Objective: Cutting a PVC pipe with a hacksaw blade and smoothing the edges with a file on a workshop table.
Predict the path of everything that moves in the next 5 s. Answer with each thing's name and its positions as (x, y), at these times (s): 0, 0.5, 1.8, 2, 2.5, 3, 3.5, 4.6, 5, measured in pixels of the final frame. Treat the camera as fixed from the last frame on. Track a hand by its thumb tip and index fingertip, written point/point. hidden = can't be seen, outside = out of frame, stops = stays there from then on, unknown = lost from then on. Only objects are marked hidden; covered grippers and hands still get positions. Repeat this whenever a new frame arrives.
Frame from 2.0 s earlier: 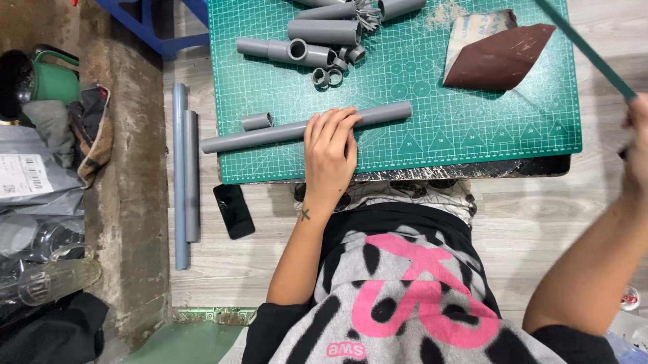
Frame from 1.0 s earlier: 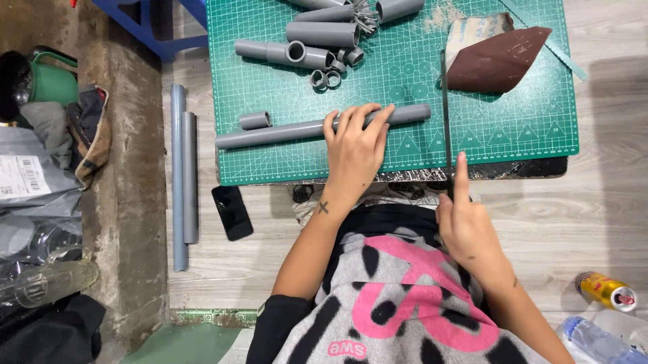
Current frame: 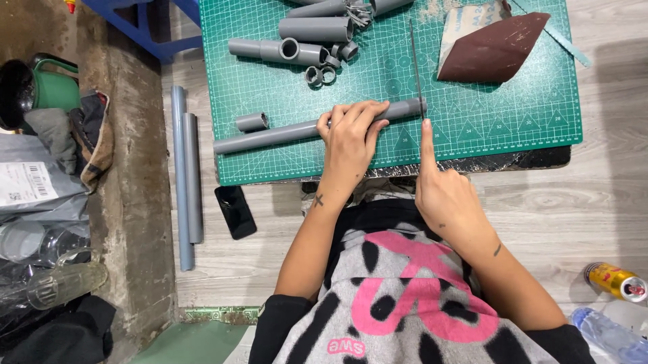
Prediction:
metal file with black handle: (422, 111) (425, 125) (425, 116) (434, 156) (421, 101) (429, 145) (433, 155) (419, 99) (433, 156)
right hand: (427, 178)/(424, 122) (433, 193)/(429, 138) (433, 183)/(428, 127) (444, 221)/(438, 165) (427, 171)/(424, 113) (440, 208)/(433, 151) (443, 220)/(436, 163) (429, 162)/(423, 104) (444, 219)/(436, 160)

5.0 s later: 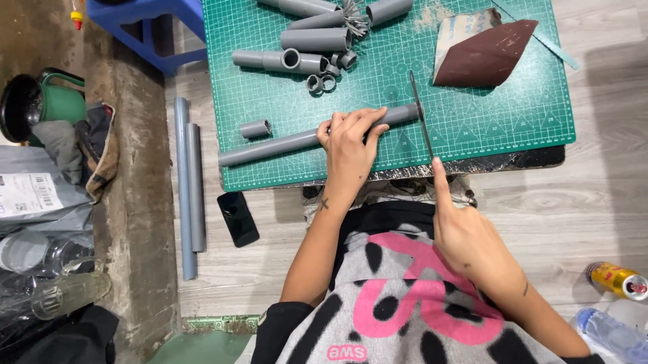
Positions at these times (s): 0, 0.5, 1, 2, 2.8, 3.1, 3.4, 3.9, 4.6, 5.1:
metal file with black handle: (431, 156) (428, 144) (423, 125) (440, 168) (423, 131) (422, 122) (425, 134) (437, 162) (433, 147) (440, 162)
right hand: (444, 217)/(434, 160) (442, 205)/(433, 151) (438, 184)/(428, 129) (454, 227)/(441, 172) (437, 193)/(424, 137) (436, 180)/(425, 127) (439, 191)/(425, 135) (451, 218)/(436, 164) (443, 203)/(437, 145) (457, 219)/(441, 164)

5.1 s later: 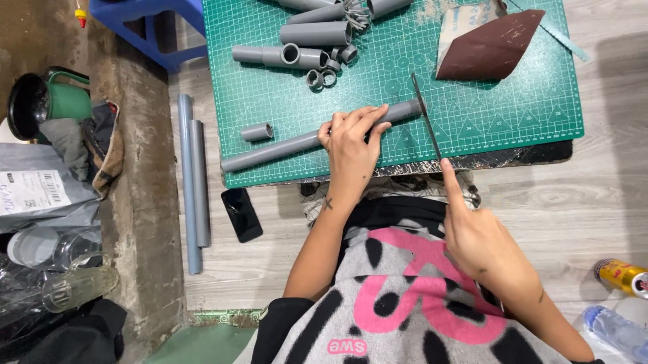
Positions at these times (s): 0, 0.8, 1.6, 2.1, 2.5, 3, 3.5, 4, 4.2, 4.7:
metal file with black handle: (439, 159) (434, 146) (427, 120) (421, 119) (439, 159) (425, 129) (421, 112) (426, 115) (424, 106) (430, 131)
right hand: (455, 217)/(440, 161) (445, 207)/(440, 149) (440, 178)/(437, 123) (434, 174)/(429, 123) (451, 217)/(447, 161) (436, 191)/(432, 136) (433, 172)/(425, 116) (436, 172)/(427, 117) (435, 161)/(426, 106) (442, 186)/(429, 131)

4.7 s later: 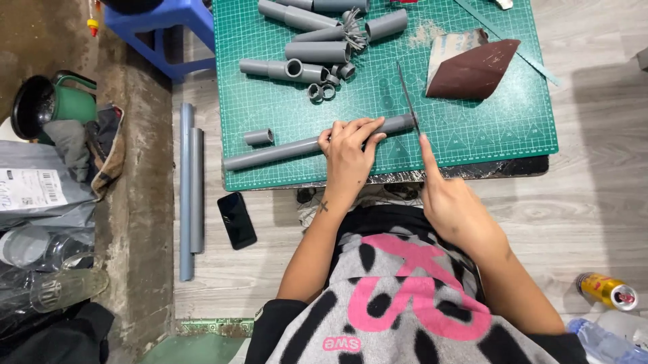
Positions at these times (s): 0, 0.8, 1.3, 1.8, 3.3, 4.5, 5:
metal file with black handle: (420, 139) (412, 111) (419, 138) (426, 162) (430, 170) (416, 130) (425, 163)
right hand: (430, 189)/(420, 139) (421, 158)/(413, 109) (430, 191)/(420, 140) (438, 220)/(428, 166) (437, 233)/(437, 173) (427, 185)/(418, 132) (430, 220)/(432, 166)

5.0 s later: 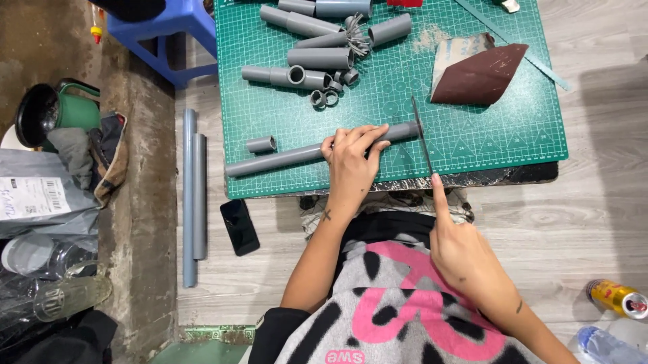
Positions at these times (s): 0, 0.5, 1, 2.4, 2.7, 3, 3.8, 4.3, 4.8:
metal file with black handle: (431, 173) (420, 130) (418, 128) (422, 136) (452, 183) (460, 153) (439, 137) stops
teal hacksaw blade: (520, 52) (520, 52) (520, 52) (520, 52) (520, 52) (520, 52) (528, 51) (536, 69) (608, 88)
right hand: (436, 231)/(437, 176) (428, 188)/(421, 133) (429, 185)/(421, 131) (430, 190)/(427, 136) (478, 244)/(462, 188) (480, 191)/(482, 146) (573, 92)/(572, 86) (589, 131)/(579, 120) (644, 174)/(635, 171)

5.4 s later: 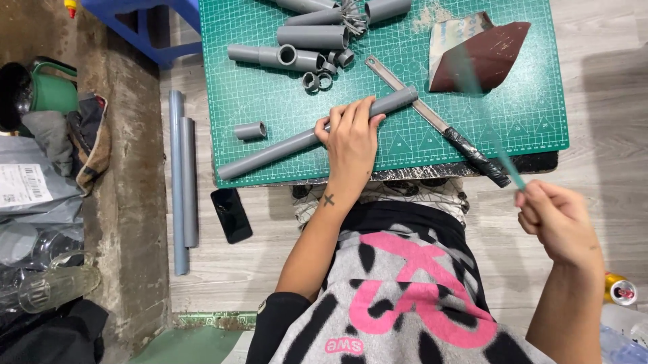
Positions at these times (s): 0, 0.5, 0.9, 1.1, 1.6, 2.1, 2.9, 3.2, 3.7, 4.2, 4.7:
teal hacksaw blade: (484, 113) (477, 110) (454, 123) (449, 119) (452, 123) (460, 111) (428, 131) (438, 117) (433, 122) (454, 113) (432, 127)
left hand: (382, 116)/(374, 102) (382, 116)/(366, 106) (381, 117)/(368, 110) (382, 117)/(368, 113) (382, 119)/(370, 112) (382, 117)/(370, 113) (380, 118)/(383, 101) (363, 125)/(390, 96) (363, 126)/(388, 99) (372, 121)/(387, 98) (377, 117)/(385, 98)
right hand: (527, 186)/(518, 206) (530, 184)/(518, 204) (515, 182)/(505, 191) (517, 183)/(507, 194) (521, 180)/(515, 188) (527, 183)/(518, 190) (499, 189)/(478, 167) (509, 186)/(489, 162) (509, 187)/(487, 162) (523, 183)/(503, 157) (478, 194)/(471, 168)

